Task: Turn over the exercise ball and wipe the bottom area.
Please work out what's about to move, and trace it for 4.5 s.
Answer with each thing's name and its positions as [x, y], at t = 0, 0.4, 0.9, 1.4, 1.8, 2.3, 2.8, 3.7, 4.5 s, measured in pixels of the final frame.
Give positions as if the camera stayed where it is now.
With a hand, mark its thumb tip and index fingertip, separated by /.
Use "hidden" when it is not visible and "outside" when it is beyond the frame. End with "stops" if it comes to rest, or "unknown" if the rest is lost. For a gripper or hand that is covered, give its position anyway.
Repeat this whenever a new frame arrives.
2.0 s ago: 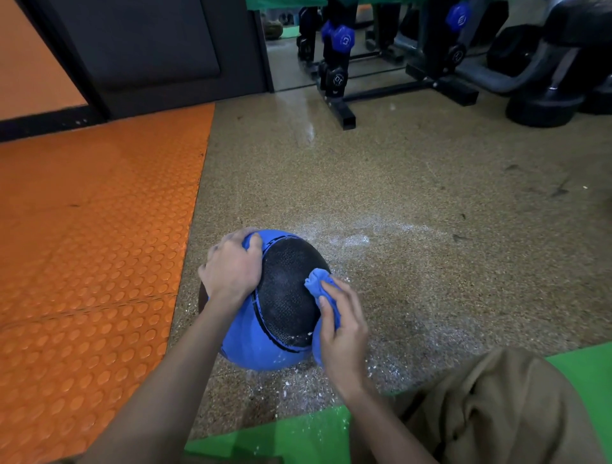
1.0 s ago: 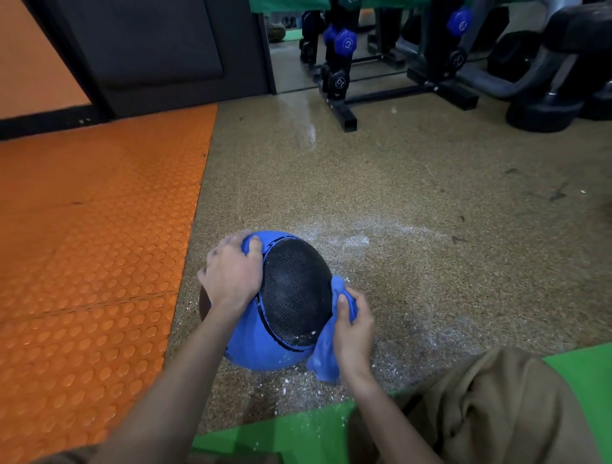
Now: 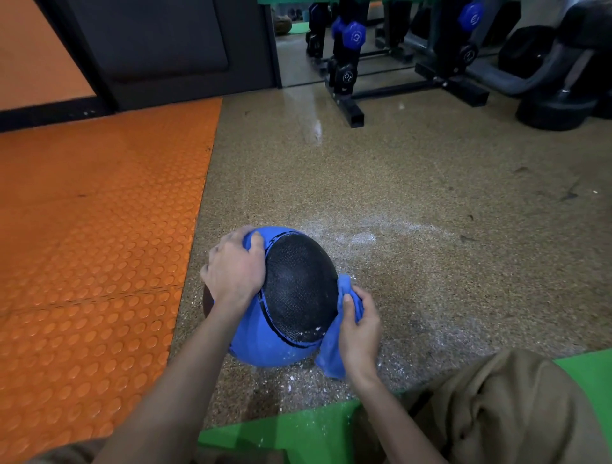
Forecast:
blue and black exercise ball: [272, 297] [272, 298] [277, 300] [273, 300] [274, 296] [278, 294] [287, 294] stops
blue cloth: [338, 321] [341, 311] [347, 314] [342, 303] [334, 292] [327, 285] [346, 289] [353, 293] [354, 296]
left hand: [252, 233]/[252, 226] [255, 234]/[253, 226] [262, 240]/[257, 230] [257, 239]/[253, 230] [258, 233]/[254, 225] [271, 229]/[264, 222] [291, 232]/[283, 221] [295, 235]/[289, 224] [293, 236]/[288, 226]
right hand: [347, 295]/[346, 285] [344, 293]/[344, 280] [351, 294]/[350, 284] [345, 291]/[343, 284] [338, 286]/[334, 277] [331, 284]/[326, 273] [350, 278]/[345, 269] [357, 277]/[353, 270] [358, 279]/[354, 271]

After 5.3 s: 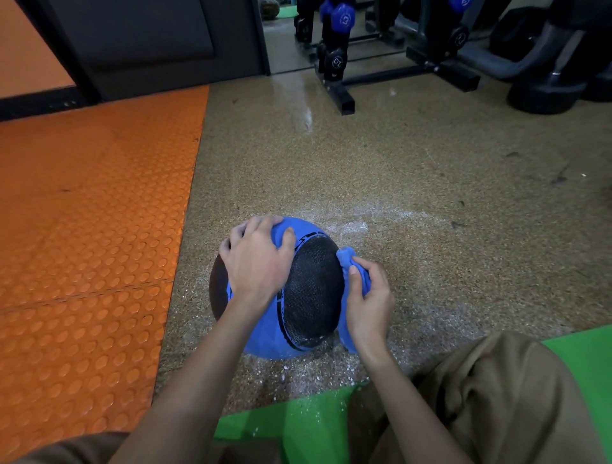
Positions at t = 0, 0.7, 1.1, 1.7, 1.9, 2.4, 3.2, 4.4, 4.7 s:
blue cloth: [349, 287] [349, 297] [354, 302] [351, 289] [343, 286] [340, 285] [349, 287] [346, 289] [351, 298]
left hand: [285, 226]/[279, 216] [284, 227]/[279, 216] [294, 232]/[285, 222] [283, 236]/[277, 226] [275, 231]/[271, 224] [266, 227]/[265, 219] [286, 227]/[282, 219] stops
right hand: [355, 269]/[350, 262] [358, 271]/[354, 264] [363, 274]/[358, 268] [356, 272]/[351, 266] [347, 266]/[343, 258] [337, 265]/[338, 259] [351, 266]/[349, 260] [346, 267]/[345, 262] [354, 268]/[353, 264]

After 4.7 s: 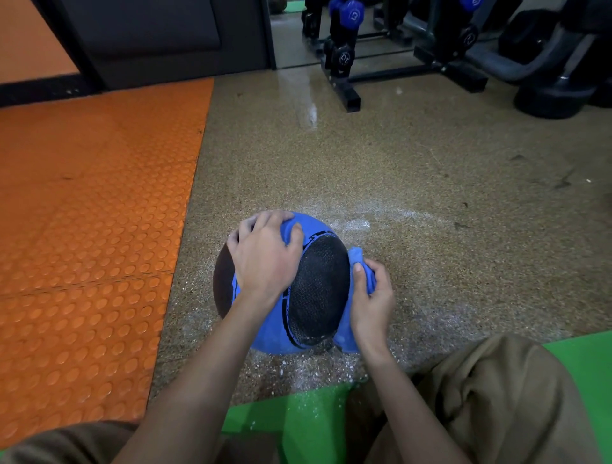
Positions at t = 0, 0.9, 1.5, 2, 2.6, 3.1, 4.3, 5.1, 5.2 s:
blue and black exercise ball: [281, 282] [287, 294] [280, 295] [273, 289] [273, 284] [274, 282] [289, 272] stops
blue cloth: [353, 295] [358, 300] [343, 270] [330, 269] [348, 294] [343, 271] [353, 268] [335, 249] [353, 262]
left hand: [291, 222]/[290, 212] [303, 242]/[293, 231] [286, 246]/[279, 233] [274, 234]/[272, 224] [272, 228]/[270, 218] [278, 225]/[275, 216] [309, 210]/[307, 196] [310, 203]/[308, 193] [311, 202]/[306, 193]
right hand: [356, 265]/[356, 261] [362, 270]/[361, 268] [340, 263]/[339, 256] [326, 265]/[325, 257] [346, 253]/[343, 253] [339, 244]/[337, 242] [352, 234]/[351, 235] [330, 244]/[331, 239] [350, 236]/[350, 237]

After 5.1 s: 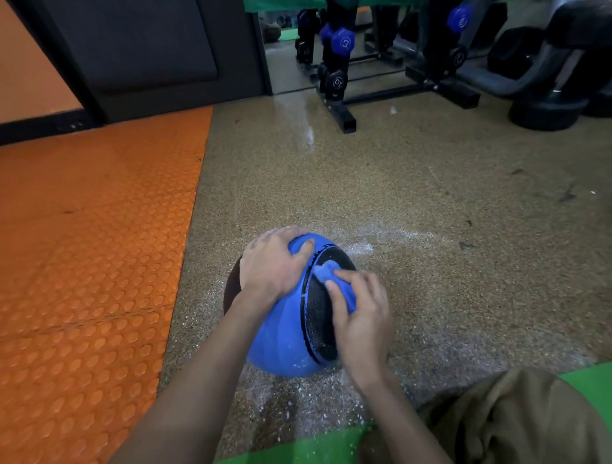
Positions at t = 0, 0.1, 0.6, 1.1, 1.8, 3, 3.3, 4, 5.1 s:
blue and black exercise ball: [293, 303] [293, 304] [295, 304] [294, 304] [293, 304] [288, 304] [274, 305] [266, 306] [265, 304]
blue cloth: [338, 285] [356, 295] [361, 301] [362, 307] [333, 292] [361, 334] [338, 311] [321, 317] [328, 315]
left hand: [310, 236]/[307, 224] [310, 235]/[305, 224] [312, 235]/[307, 225] [307, 233]/[302, 224] [302, 234]/[296, 225] [281, 235]/[277, 228] [255, 237]/[256, 231] [225, 248]/[226, 238] [257, 238]/[230, 237]
right hand: [331, 280]/[332, 274] [352, 269]/[352, 268] [358, 270]/[358, 271] [361, 274]/[361, 275] [328, 288]/[328, 282] [364, 297]/[364, 299] [335, 299]/[337, 297] [317, 305]/[320, 304] [327, 300]/[328, 302]

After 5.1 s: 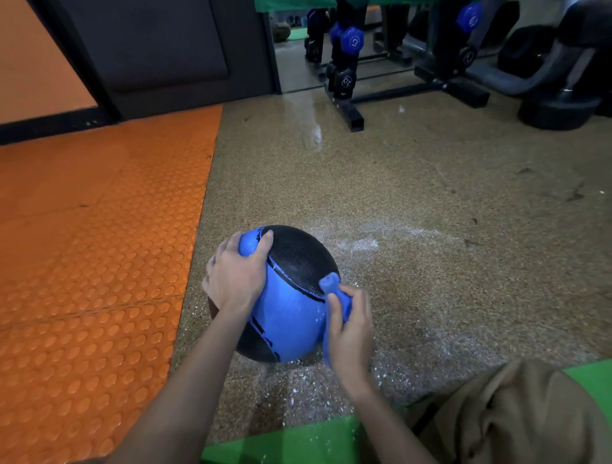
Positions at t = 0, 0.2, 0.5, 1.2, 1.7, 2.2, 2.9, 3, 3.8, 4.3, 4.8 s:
blue and black exercise ball: [274, 294] [275, 292] [275, 290] [276, 290] [276, 290] [263, 304] [229, 329] [227, 327] [250, 309] [249, 291] [237, 295]
blue cloth: [334, 304] [333, 314] [328, 314] [327, 332] [321, 304] [370, 300] [252, 308] [277, 304] [316, 319] [321, 321] [331, 312]
left hand: [266, 229]/[241, 229] [268, 226]/[241, 229] [264, 225]/[240, 229] [264, 225]/[240, 229] [263, 226]/[241, 229] [229, 253]/[224, 254] [186, 267]/[182, 270] [188, 267]/[180, 267] [270, 265]/[256, 237] [251, 217]/[238, 226] [212, 224]/[206, 235]
right hand: [333, 290]/[334, 292] [331, 293]/[333, 296] [328, 299]/[331, 300] [334, 299]/[335, 302] [316, 293]/[320, 292] [380, 279]/[393, 265] [238, 306]/[236, 280] [274, 272]/[265, 265] [321, 281]/[307, 285] [334, 286]/[325, 305] [345, 274]/[329, 282]

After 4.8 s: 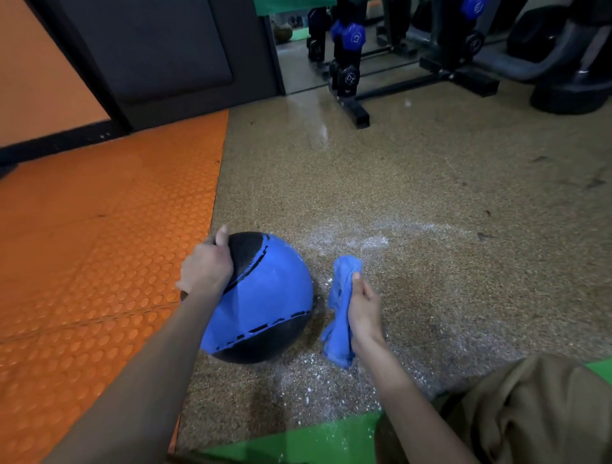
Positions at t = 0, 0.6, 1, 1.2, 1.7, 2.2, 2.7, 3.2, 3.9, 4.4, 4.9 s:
blue and black exercise ball: [249, 297] [243, 328] [248, 349] [244, 351] [249, 351] [260, 346] [260, 347] [257, 349] [258, 348] stops
blue cloth: [341, 311] [338, 317] [336, 329] [313, 341] [316, 328] [326, 324] [332, 328] [325, 325] [330, 326] [303, 318] [323, 323]
left hand: [221, 228]/[216, 239] [216, 260]/[181, 274] [219, 274]/[213, 277] [219, 272]/[211, 275] [240, 273]/[227, 274] [266, 266]/[253, 262] [260, 268]/[254, 262] [257, 271]/[254, 262] [260, 268]/[259, 261] [258, 266]/[255, 261] [265, 266]/[263, 260]
right hand: [354, 272]/[338, 281] [349, 272]/[330, 286] [342, 286]/[328, 304] [310, 299]/[303, 323] [308, 292]/[303, 310] [320, 288]/[313, 299] [325, 291]/[316, 297] [316, 288]/[312, 288] [327, 288]/[321, 294] [300, 291]/[298, 288] [318, 286]/[314, 286]

